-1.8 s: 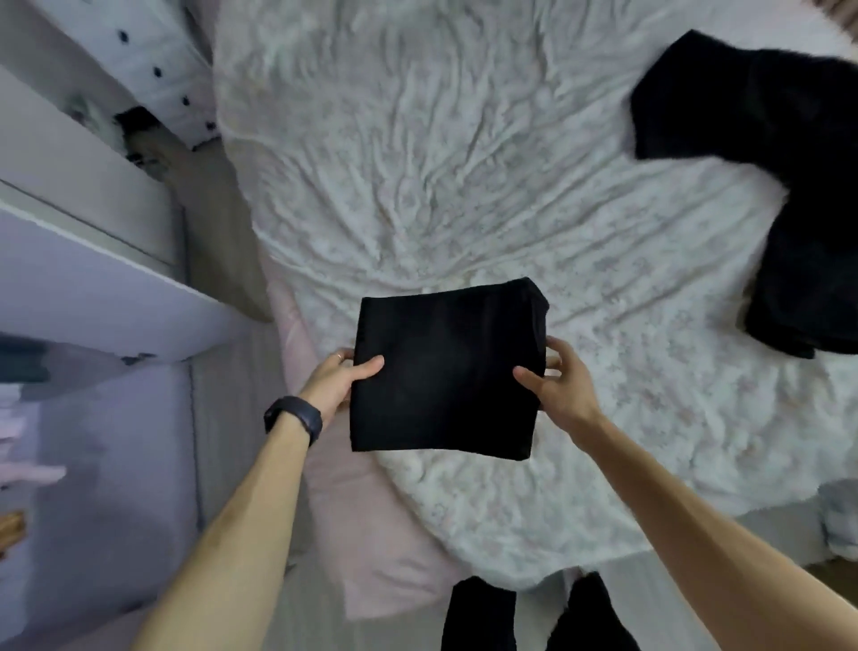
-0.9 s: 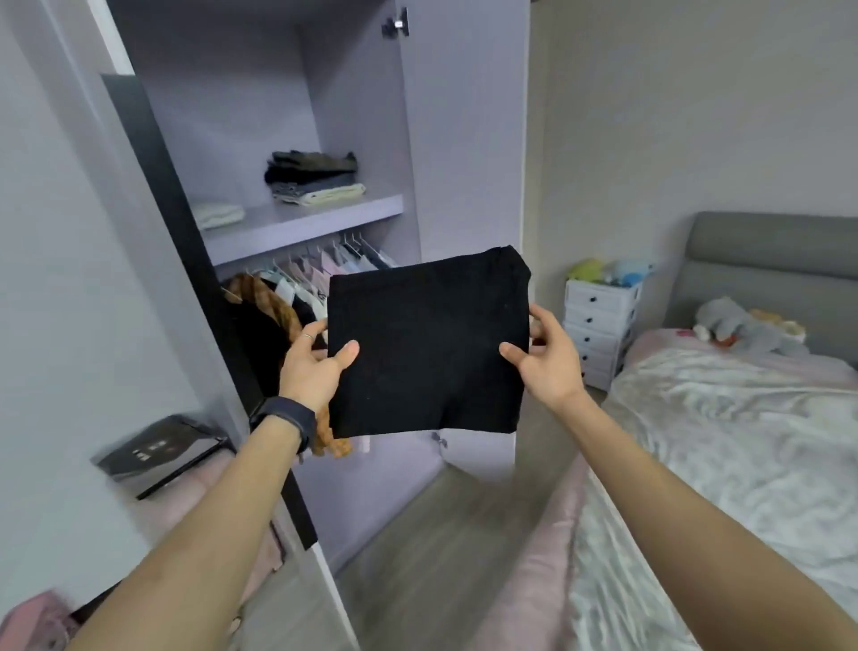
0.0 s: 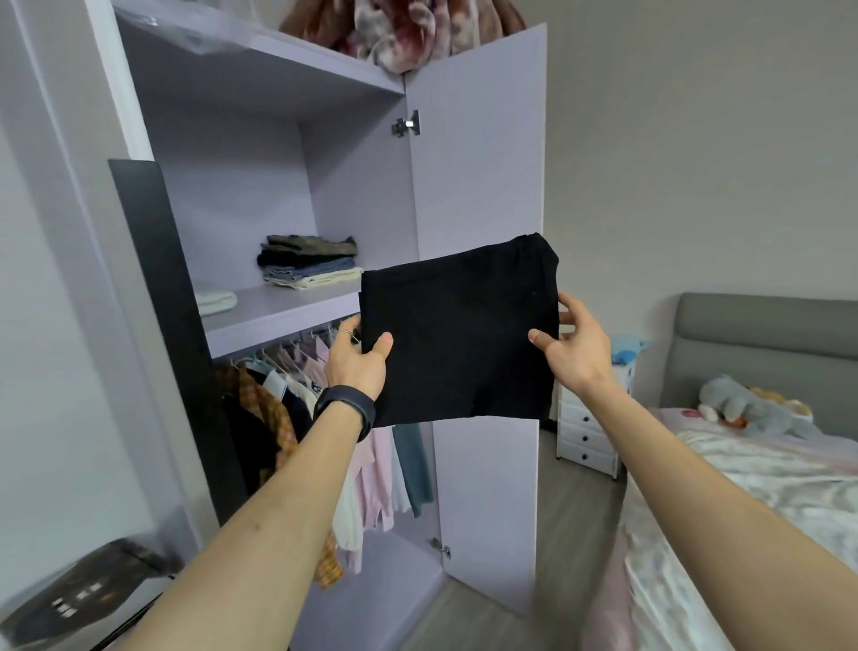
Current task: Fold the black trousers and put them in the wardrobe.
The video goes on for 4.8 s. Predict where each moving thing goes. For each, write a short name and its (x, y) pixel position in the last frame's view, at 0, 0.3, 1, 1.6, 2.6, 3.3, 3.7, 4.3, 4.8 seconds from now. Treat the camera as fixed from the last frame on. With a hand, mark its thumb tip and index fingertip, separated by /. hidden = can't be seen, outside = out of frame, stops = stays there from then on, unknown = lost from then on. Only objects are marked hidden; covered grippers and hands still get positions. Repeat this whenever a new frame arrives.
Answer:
black trousers: (460, 336) (439, 320) (363, 247) (294, 294) (277, 276) (257, 277) (257, 276) (249, 283) (247, 292)
left hand: (385, 334)/(369, 317) (378, 319)/(365, 306) (329, 239)/(317, 230) (264, 278)/(252, 280) (272, 295)/(269, 283) (248, 292)/(243, 293) (250, 296)/(243, 297) (242, 282)/(228, 282) (231, 285)/(212, 281)
right hand: (532, 329)/(549, 288) (496, 311)/(506, 276) (401, 239)/(407, 219) (325, 279)/(331, 278) (305, 286)/(294, 280) (286, 284)/(279, 285) (288, 287)/(283, 287) (253, 282)/(252, 284) (237, 283)/(234, 276)

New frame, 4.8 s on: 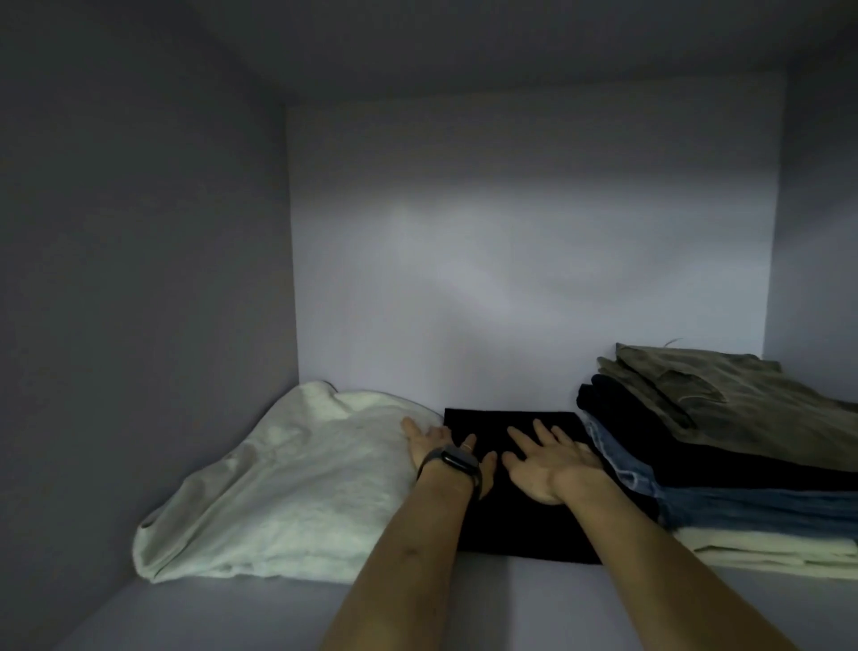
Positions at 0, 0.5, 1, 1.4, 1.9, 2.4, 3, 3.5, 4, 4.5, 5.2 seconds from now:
black trousers: (516, 483) (512, 488) outside hidden hidden hidden hidden hidden hidden hidden hidden
left hand: (488, 455)/(465, 428) (460, 488)/(452, 448) outside unknown
right hand: (505, 452)/(513, 424) (504, 502)/(497, 463) outside unknown

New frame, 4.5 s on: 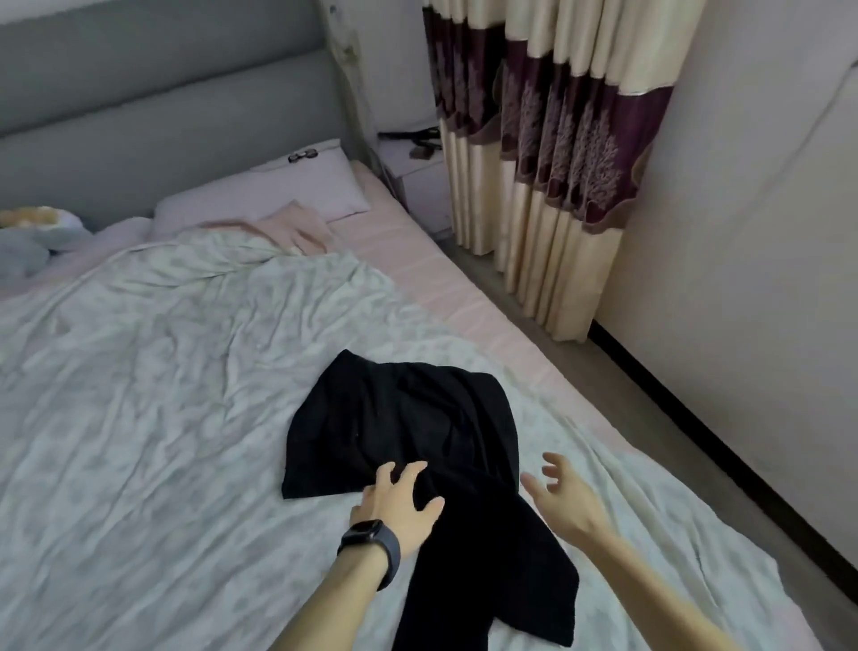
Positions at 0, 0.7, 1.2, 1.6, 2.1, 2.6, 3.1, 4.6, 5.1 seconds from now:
black trousers: (456, 470) (423, 597) (376, 571) outside outside outside hidden hidden hidden
left hand: (440, 495)/(421, 460) outside (307, 520)/(260, 492) (249, 639)/(242, 634) (259, 561)/(245, 560) outside unknown
right hand: (522, 474)/(544, 456) outside (374, 531)/(361, 480) (350, 591)/(371, 597) (390, 526)/(404, 517) outside/(257, 644) unknown

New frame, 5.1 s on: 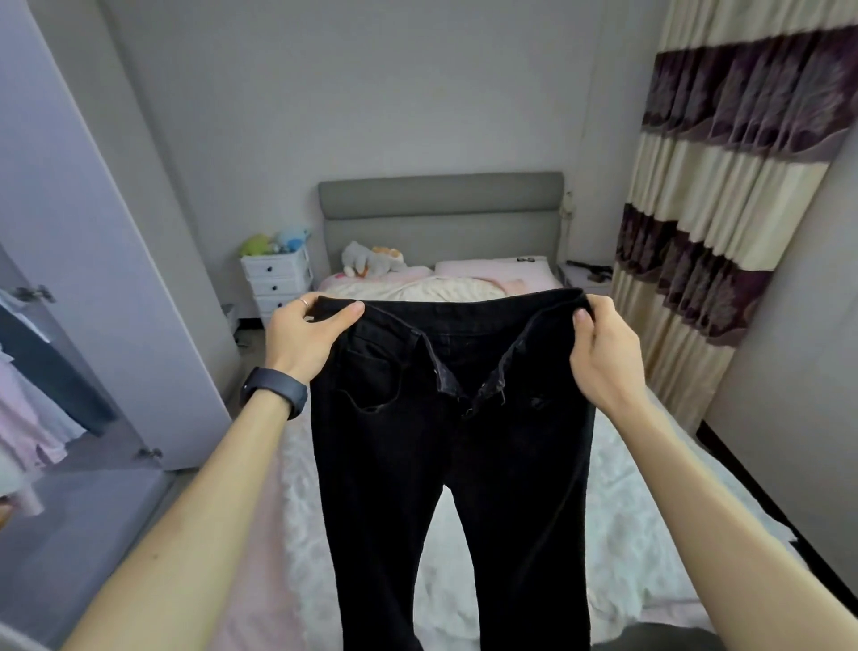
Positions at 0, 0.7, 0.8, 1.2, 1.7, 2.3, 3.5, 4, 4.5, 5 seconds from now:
black trousers: (453, 450) (448, 371) (448, 378) (453, 419) (466, 466) (472, 476) (478, 490) (449, 471) (414, 495) (409, 492)
left hand: (360, 301)/(345, 305) (411, 328)/(407, 329) (414, 338)/(409, 340) (428, 383)/(417, 374) (495, 522)/(483, 499) (570, 613)/(557, 612) (571, 634)/(559, 622) (470, 637)/(472, 622) outside outside
right hand: (582, 310)/(573, 310) (493, 326)/(492, 330) (491, 336)/(491, 340) (489, 384)/(495, 384) (554, 513)/(555, 526) (562, 573)/(569, 583) (559, 562)/(562, 564) (489, 503)/(494, 506) (386, 527)/(389, 526) (371, 540)/(385, 540)

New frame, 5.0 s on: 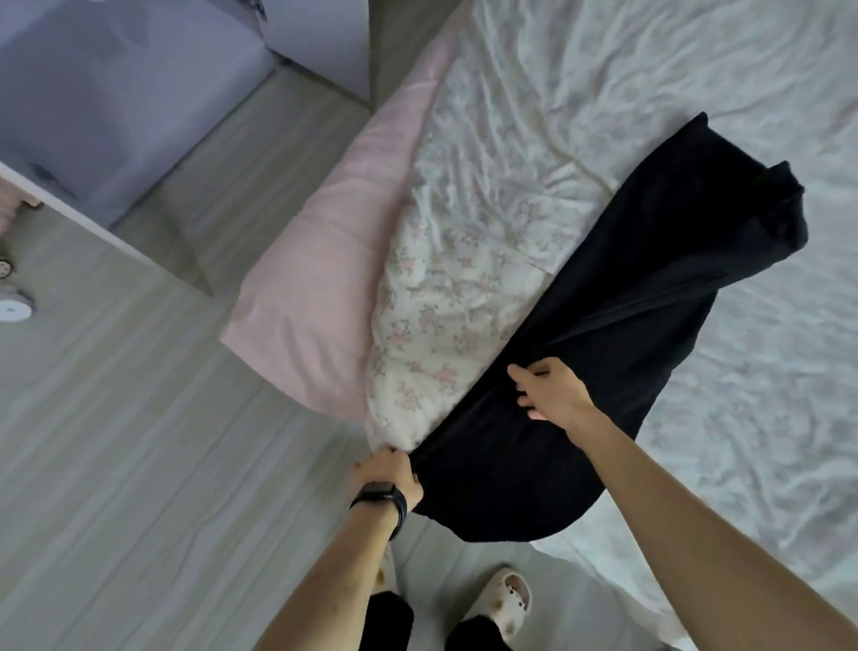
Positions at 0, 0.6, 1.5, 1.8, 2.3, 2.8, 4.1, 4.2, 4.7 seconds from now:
black trousers: (610, 336) (679, 273) (729, 223) (687, 216) (680, 205) (695, 230) (677, 283) (675, 293) (651, 297)
left hand: (409, 469)/(398, 468) (672, 290)/(671, 244) (694, 206)/(684, 204) (648, 185)/(639, 189) (711, 121)/(690, 125) (725, 169)/(730, 128) (711, 240)/(695, 235) (700, 258)/(689, 239) (620, 270)/(620, 231)
right hand: (511, 362)/(526, 370) (723, 250)/(715, 263) (827, 110)/(829, 123) (778, 180)/(774, 177) (745, 171)/(726, 192) (758, 243)/(741, 256) (762, 291)/(736, 291) (762, 301)/(732, 303) (708, 317)/(710, 329)

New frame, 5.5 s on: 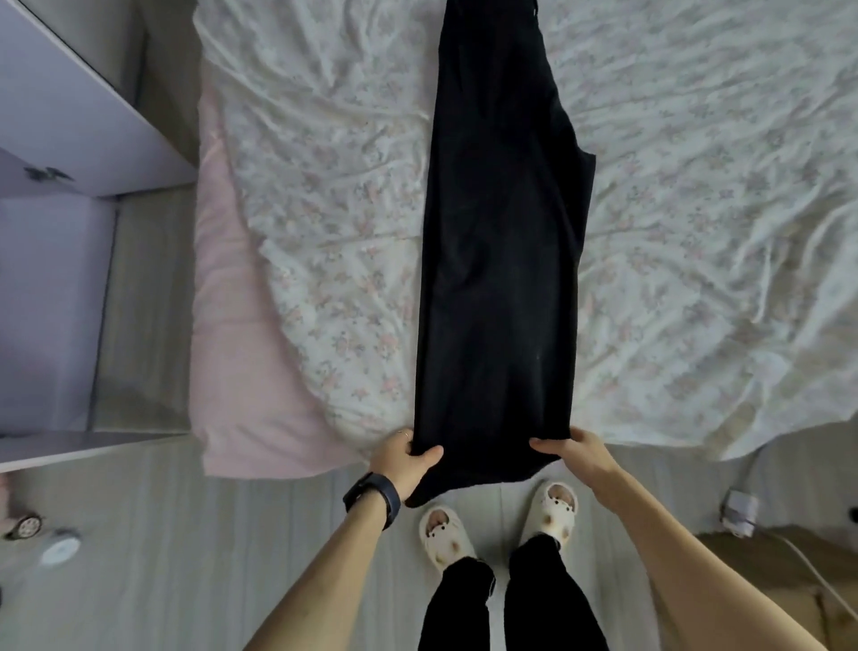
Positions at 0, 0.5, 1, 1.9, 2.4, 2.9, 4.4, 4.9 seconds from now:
black trousers: (500, 248) (500, 312) (512, 383) (555, 452) (609, 457) (613, 580) (532, 236) (505, 154)
left hand: (440, 446)/(433, 447) (449, 537)/(441, 517) (419, 598)/(424, 601) outside outside outside (423, 105)/(413, 120) (428, 40)/(420, 56)
right hand: (532, 442)/(533, 430) (538, 541)/(535, 519) (579, 616)/(577, 609) outside outside outside (704, 91)/(701, 161) (575, 11)/(586, 51)

